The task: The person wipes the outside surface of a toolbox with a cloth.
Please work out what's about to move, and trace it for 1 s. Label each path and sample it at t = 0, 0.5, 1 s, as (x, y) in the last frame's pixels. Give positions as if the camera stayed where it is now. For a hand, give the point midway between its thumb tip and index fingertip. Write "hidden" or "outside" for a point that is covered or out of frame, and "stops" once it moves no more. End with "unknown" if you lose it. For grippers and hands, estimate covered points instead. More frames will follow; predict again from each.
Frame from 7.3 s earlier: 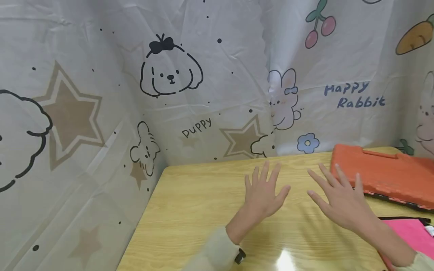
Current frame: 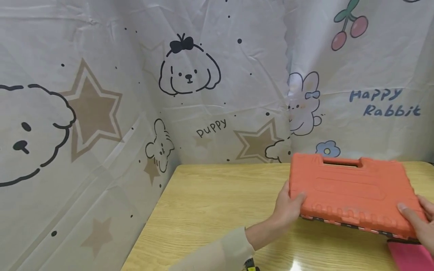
orange plastic toolbox: (351, 194) (337, 201) (328, 210)
left hand: (295, 181) (281, 189) (269, 201)
right hand: (399, 195) (381, 198) (375, 209)

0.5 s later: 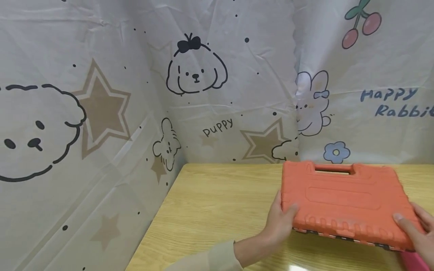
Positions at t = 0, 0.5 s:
orange plastic toolbox: (346, 203) (336, 212)
left hand: (287, 190) (275, 202)
right hand: (393, 202) (387, 213)

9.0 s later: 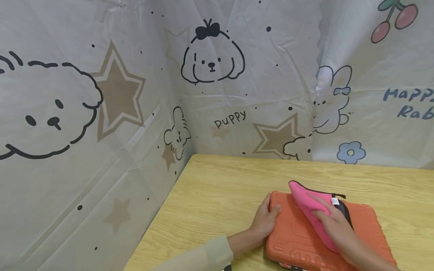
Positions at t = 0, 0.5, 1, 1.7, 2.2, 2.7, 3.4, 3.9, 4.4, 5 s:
pink cloth with black trim: (320, 212) (307, 207) (299, 203) (301, 212) (302, 229) (304, 243) (321, 243) (347, 213) (345, 210) (342, 207)
right hand: (301, 199) (282, 195) (273, 198) (274, 213) (281, 235) (290, 253) (309, 227) (342, 193) unknown

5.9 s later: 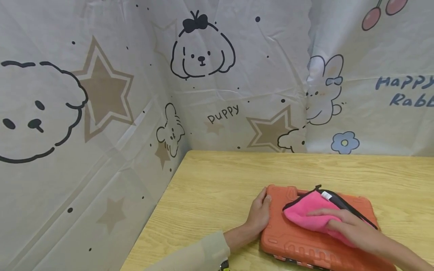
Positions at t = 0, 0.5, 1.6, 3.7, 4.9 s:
pink cloth with black trim: (324, 215) (326, 226) (335, 247) (364, 206) (358, 227)
right hand: (306, 214) (309, 226) (329, 244) (349, 186) (342, 229)

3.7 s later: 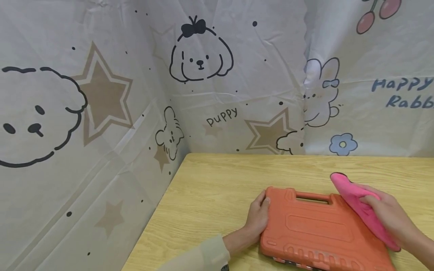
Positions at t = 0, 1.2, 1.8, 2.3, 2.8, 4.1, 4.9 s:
pink cloth with black trim: (363, 207) (357, 228) (358, 242) (372, 238) (355, 199) (300, 195) (303, 195)
right hand: (348, 187) (340, 230) (347, 246) (352, 222) (340, 176) (273, 177) (275, 184)

